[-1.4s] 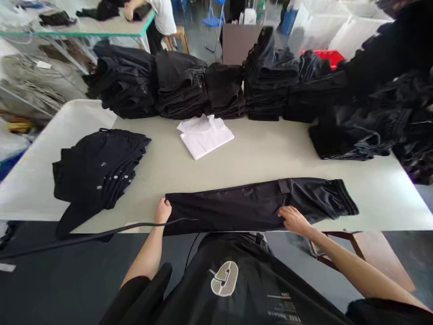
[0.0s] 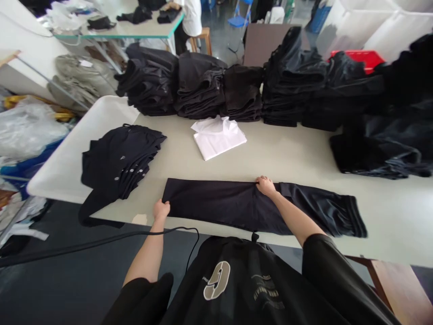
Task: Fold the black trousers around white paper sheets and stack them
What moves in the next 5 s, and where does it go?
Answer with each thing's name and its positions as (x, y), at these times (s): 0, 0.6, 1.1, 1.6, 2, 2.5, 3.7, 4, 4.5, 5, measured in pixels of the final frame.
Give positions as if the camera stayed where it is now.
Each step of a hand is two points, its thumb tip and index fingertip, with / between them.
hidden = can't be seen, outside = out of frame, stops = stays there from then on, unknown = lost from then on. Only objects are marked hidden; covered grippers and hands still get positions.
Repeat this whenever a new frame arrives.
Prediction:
black cargo trousers: (260, 206) (263, 206) (260, 208) (264, 210) (263, 209) (265, 210) (261, 215) (276, 215) (294, 220) (293, 224)
left hand: (172, 203)/(169, 202) (217, 202)/(219, 205) (212, 202)/(212, 204) (220, 201)/(212, 197) (241, 211)/(239, 211) (238, 209)/(236, 208) (287, 208)/(284, 211) (342, 209)/(346, 207) (360, 236)/(364, 237) (356, 218)/(357, 216)
right hand: (262, 186)/(260, 185) (294, 190)/(291, 183) (348, 210)/(342, 205) (361, 217)/(363, 216) (355, 247)/(358, 242) (370, 241)/(367, 232) (362, 237)/(354, 233) (350, 230)/(347, 232) (367, 233)/(357, 234) (374, 231)/(359, 232)

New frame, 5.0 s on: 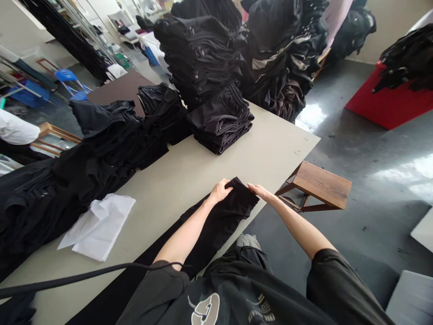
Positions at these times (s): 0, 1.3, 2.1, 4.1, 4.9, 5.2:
black cargo trousers: (193, 247) (177, 251) (186, 249) (180, 246) (133, 292) (133, 292)
white paper sheet: (99, 227) (99, 227) (99, 227) (92, 231) (85, 280) (123, 292)
left hand: (231, 188)/(233, 184) (187, 255)/(185, 239) (159, 280)/(155, 267) (52, 246)/(55, 248) (97, 299)/(104, 291) (115, 310)/(118, 298)
right hand: (245, 184)/(244, 191) (235, 186)/(237, 188) (194, 225)/(190, 223) (157, 249)/(169, 264) (104, 271)/(115, 266) (118, 277)/(130, 276)

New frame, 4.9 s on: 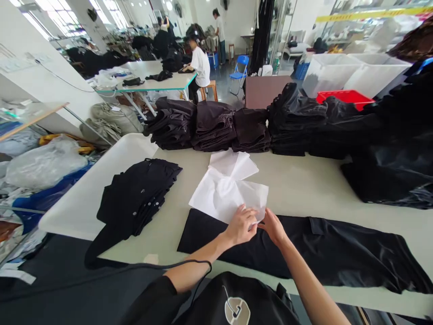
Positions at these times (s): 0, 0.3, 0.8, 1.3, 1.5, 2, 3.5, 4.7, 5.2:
white paper sheet: (229, 196) (243, 229) (262, 247) (260, 237) (262, 240) (271, 246) (270, 244) (267, 237) (263, 238)
left hand: (256, 224)/(261, 223) (266, 245)/(270, 240) (238, 226)/(239, 228) (233, 215)/(231, 218) (231, 215)/(228, 217) (263, 230)/(264, 217) (246, 227)/(242, 229) (266, 235)/(268, 222) (215, 223)/(213, 212)
right hand: (264, 209)/(257, 209) (268, 222)/(267, 228) (283, 235)/(281, 239) (295, 233)/(292, 236) (301, 234)/(296, 237) (305, 234)/(298, 237) (305, 241)/(306, 251) (268, 232)/(265, 220) (287, 233)/(287, 221)

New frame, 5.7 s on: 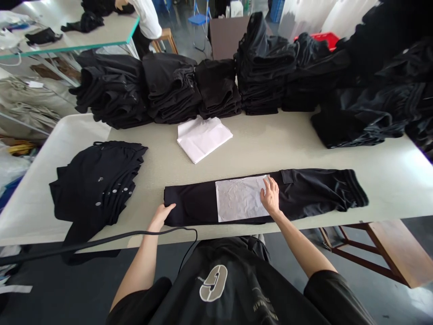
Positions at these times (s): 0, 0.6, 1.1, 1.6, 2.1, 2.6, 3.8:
black cargo trousers: (265, 196) (290, 195) (290, 193) (286, 194) (284, 194) (286, 193) (288, 194)
left hand: (175, 203)/(174, 203) (259, 208)/(260, 191) (235, 199)/(237, 190) (267, 182)/(269, 177) (268, 176)/(269, 176) (271, 194)/(273, 184) (243, 202)/(245, 198)
right hand: (263, 189)/(263, 180) (277, 191)/(269, 194) (275, 196)/(274, 190) (276, 204)/(276, 203) (280, 204)/(278, 206) (310, 190)/(305, 190) (346, 185)/(346, 187)

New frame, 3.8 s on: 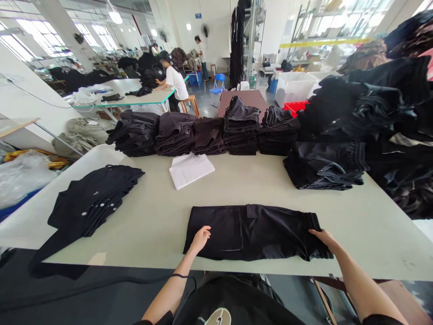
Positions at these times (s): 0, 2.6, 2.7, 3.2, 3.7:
black cargo trousers: (256, 231) (218, 228) (219, 229) (222, 231) (223, 231)
right hand: (309, 228)/(311, 230) (255, 252)/(253, 245) (256, 253)/(254, 246) (258, 255)/(255, 250) (259, 264)/(258, 264)

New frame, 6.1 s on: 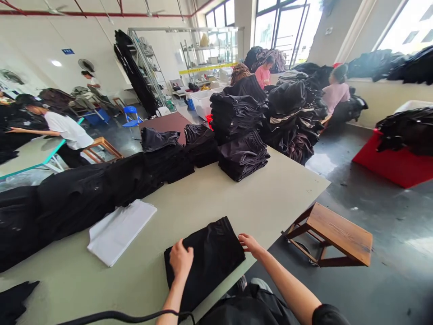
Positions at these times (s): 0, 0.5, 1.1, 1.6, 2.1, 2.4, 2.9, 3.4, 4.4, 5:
black cargo trousers: (206, 260) (202, 270) (203, 266) (230, 213) (239, 205) (238, 210) (245, 155) (243, 146) stops
left hand: (195, 245)/(193, 237) (178, 270)/(181, 272) unknown
right hand: (238, 235)/(237, 238) (229, 248)/(229, 247) (231, 244)/(231, 244) (223, 195)/(218, 193) (265, 197)/(263, 199) (256, 204)/(256, 204) (267, 146)/(265, 148) (253, 134)/(255, 136) (251, 134)/(254, 131) (240, 211)/(240, 215)

